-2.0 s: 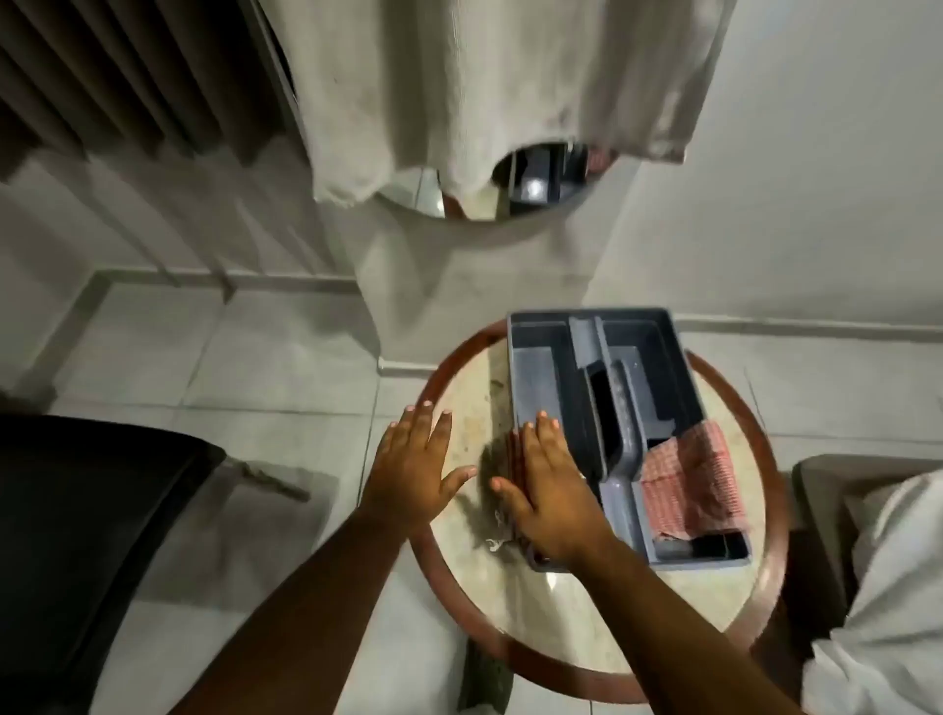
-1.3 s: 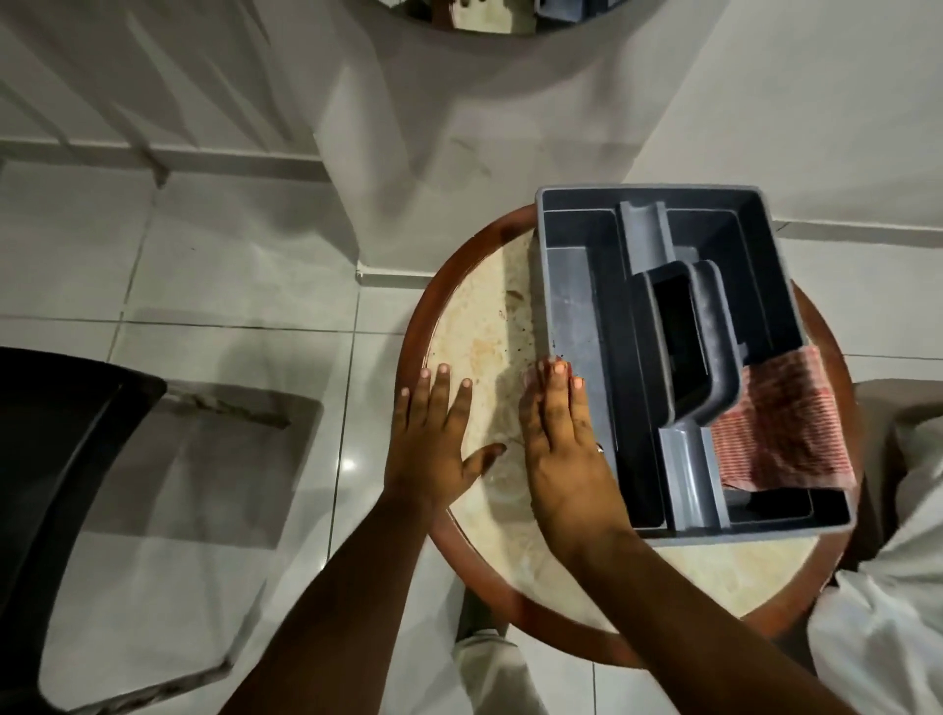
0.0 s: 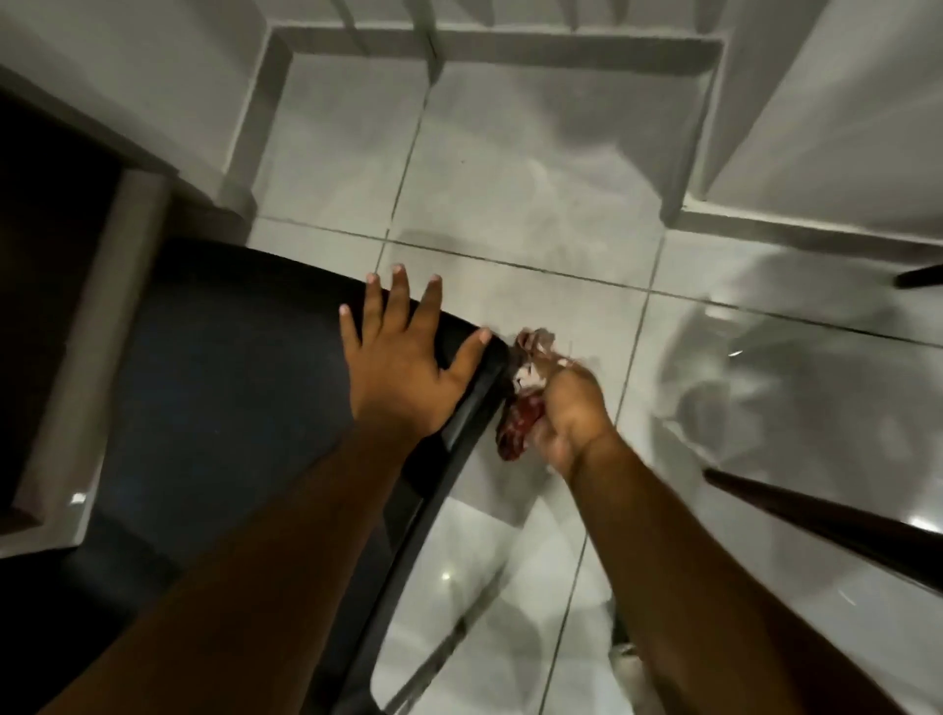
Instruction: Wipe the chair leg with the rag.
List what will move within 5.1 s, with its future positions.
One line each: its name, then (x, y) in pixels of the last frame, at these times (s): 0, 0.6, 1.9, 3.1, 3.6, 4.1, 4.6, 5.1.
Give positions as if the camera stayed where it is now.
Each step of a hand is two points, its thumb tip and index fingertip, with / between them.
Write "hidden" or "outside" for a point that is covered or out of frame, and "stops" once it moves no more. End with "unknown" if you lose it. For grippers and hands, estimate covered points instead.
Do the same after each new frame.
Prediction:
red and white patterned rag: (526, 391) (514, 361) (521, 377) (514, 359) (530, 386) (518, 381) (517, 368) (527, 392)
left hand: (479, 332)/(435, 278) (473, 335)/(444, 277) (511, 355)/(465, 285) (502, 364)/(480, 288) (504, 359)/(471, 290) (492, 366)/(468, 288) (492, 370)/(475, 290) (506, 359)/(475, 294)
right hand: (537, 343)/(517, 339) (506, 332)/(491, 329) (531, 359)/(522, 356) (516, 344)/(501, 340) (534, 365)/(530, 371) (532, 360)/(523, 357) (516, 345)/(507, 341) (529, 371)/(523, 378)

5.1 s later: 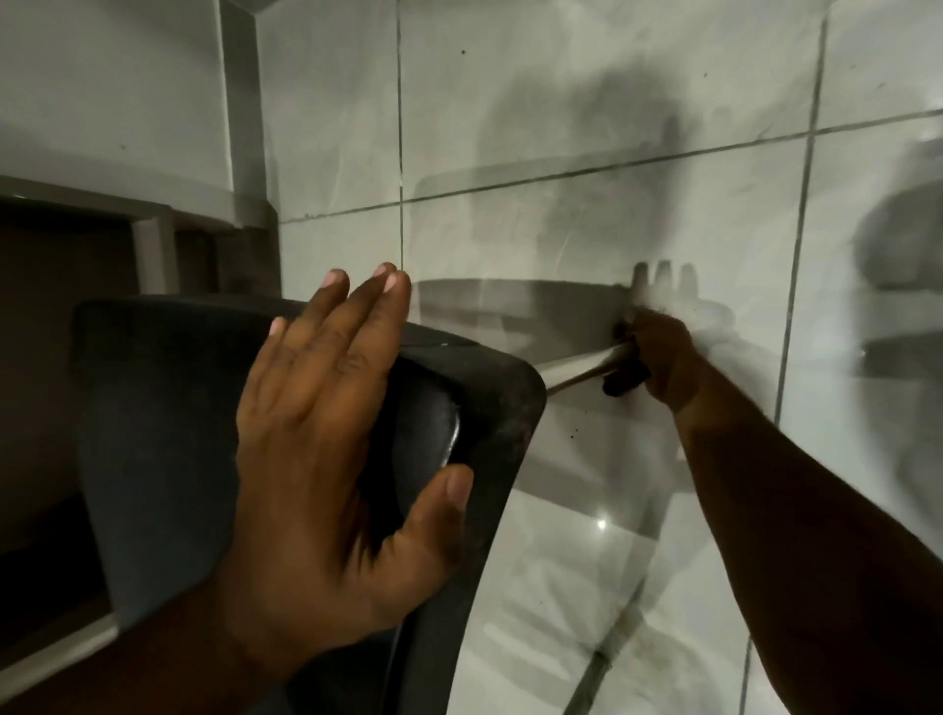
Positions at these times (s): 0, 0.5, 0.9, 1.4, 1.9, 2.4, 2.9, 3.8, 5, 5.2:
red and white patterned rag: (625, 358) (605, 376) (545, 379) (675, 481) outside outside outside (576, 708) outside (576, 702)
left hand: (469, 431)/(402, 277) (464, 437)/(398, 276) (456, 448)/(399, 280) (437, 433)/(354, 269) outside outside outside outside outside outside
right hand: (622, 326)/(616, 338) (563, 343)/(565, 369) (550, 313)/(518, 325) (680, 405)/(646, 400) outside outside outside (591, 680)/(575, 683) (577, 694)/(564, 712) (582, 667)/(577, 692)

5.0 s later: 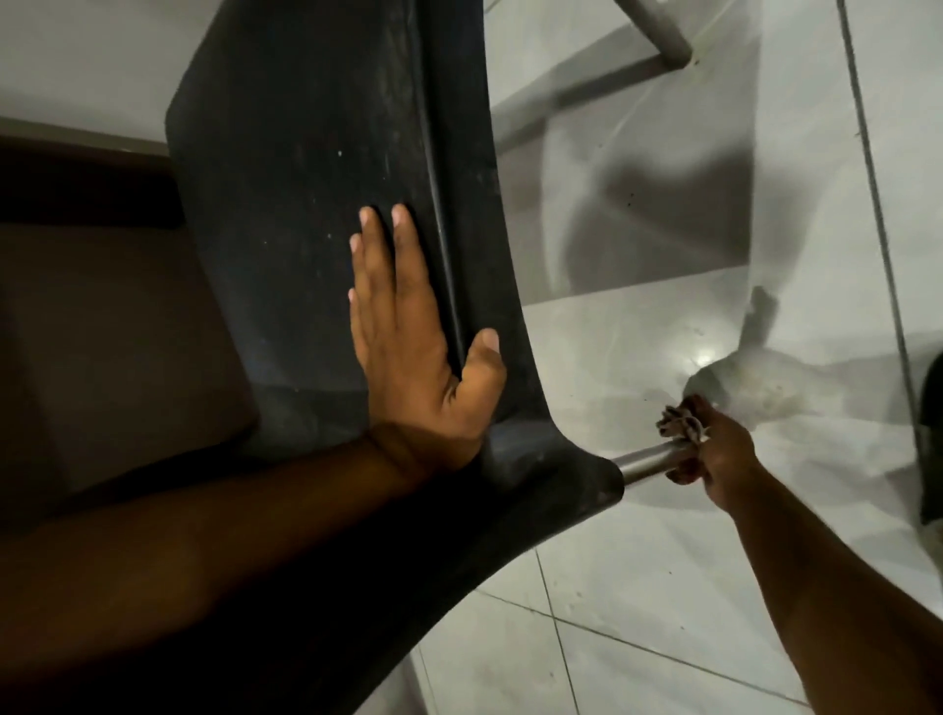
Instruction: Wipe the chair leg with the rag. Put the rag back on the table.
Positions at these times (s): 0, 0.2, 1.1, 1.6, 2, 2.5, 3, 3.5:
red and white patterned rag: (682, 432) (696, 425) (718, 427) (680, 429) (601, 457) (838, 415) hidden hidden
left hand: (490, 313)/(392, 220) (487, 311)/(389, 220) (491, 317)/(391, 220) (492, 311)/(395, 221) (501, 337)/(405, 222) (507, 337)/(405, 218) unknown
right hand: (691, 397)/(680, 411) (695, 395)/(694, 411) (717, 393)/(708, 395) (695, 395)/(695, 412) (600, 428)/(586, 438) (824, 345)/(730, 378) unknown

